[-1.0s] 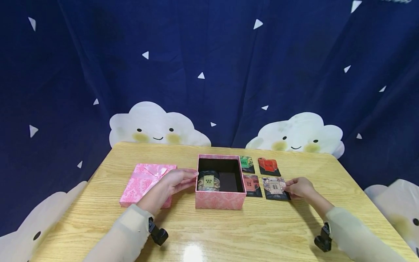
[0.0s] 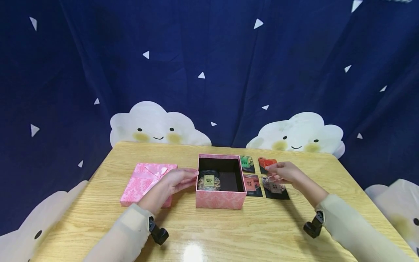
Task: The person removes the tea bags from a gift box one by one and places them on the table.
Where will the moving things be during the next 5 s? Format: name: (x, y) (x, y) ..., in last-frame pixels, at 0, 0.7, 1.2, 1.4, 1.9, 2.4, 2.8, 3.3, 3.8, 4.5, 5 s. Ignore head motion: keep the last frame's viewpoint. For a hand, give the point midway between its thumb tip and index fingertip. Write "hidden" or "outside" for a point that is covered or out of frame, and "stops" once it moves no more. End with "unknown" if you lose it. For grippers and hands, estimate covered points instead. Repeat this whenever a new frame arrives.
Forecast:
yellow-label tea bag: (209, 180) (209, 180) (209, 180) (209, 180) (209, 180) (209, 180) (206, 179) (204, 177) (205, 175) (209, 174) (217, 171)
right hand: (267, 169) (237, 157) (227, 157) (223, 158) (220, 163) (217, 168) (213, 165) (208, 171) (211, 167) (221, 168) (230, 166)

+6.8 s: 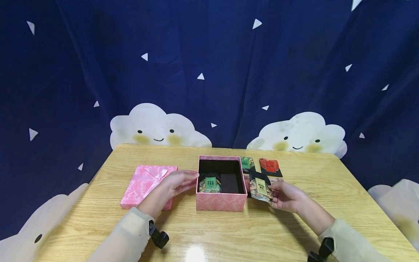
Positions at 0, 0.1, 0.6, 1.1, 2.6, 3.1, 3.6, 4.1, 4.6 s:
yellow-label tea bag: (261, 187) (262, 188) (259, 202) (255, 209) (255, 212) stops
right hand: (269, 186) (270, 189) (268, 201) (264, 207) (258, 181) (247, 166) (232, 161) (220, 164) (215, 167)

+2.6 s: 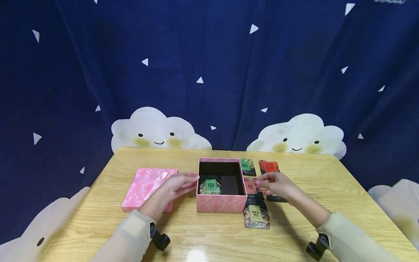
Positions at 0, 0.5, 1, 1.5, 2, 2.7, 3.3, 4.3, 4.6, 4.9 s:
right hand: (258, 182) (247, 168) (232, 163) (220, 165) (215, 169) (218, 177) (218, 175) (214, 172) unknown

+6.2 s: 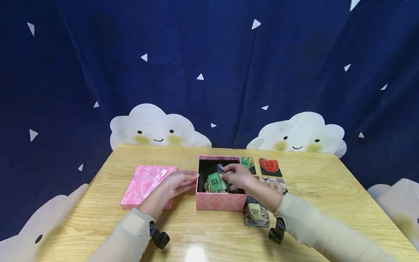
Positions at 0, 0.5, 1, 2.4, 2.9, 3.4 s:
green-label tea bag: (216, 180) (219, 178) (222, 174) (268, 189) (279, 198) (283, 210)
right hand: (224, 173) (229, 171) (234, 169) (276, 186) (287, 193) (293, 207)

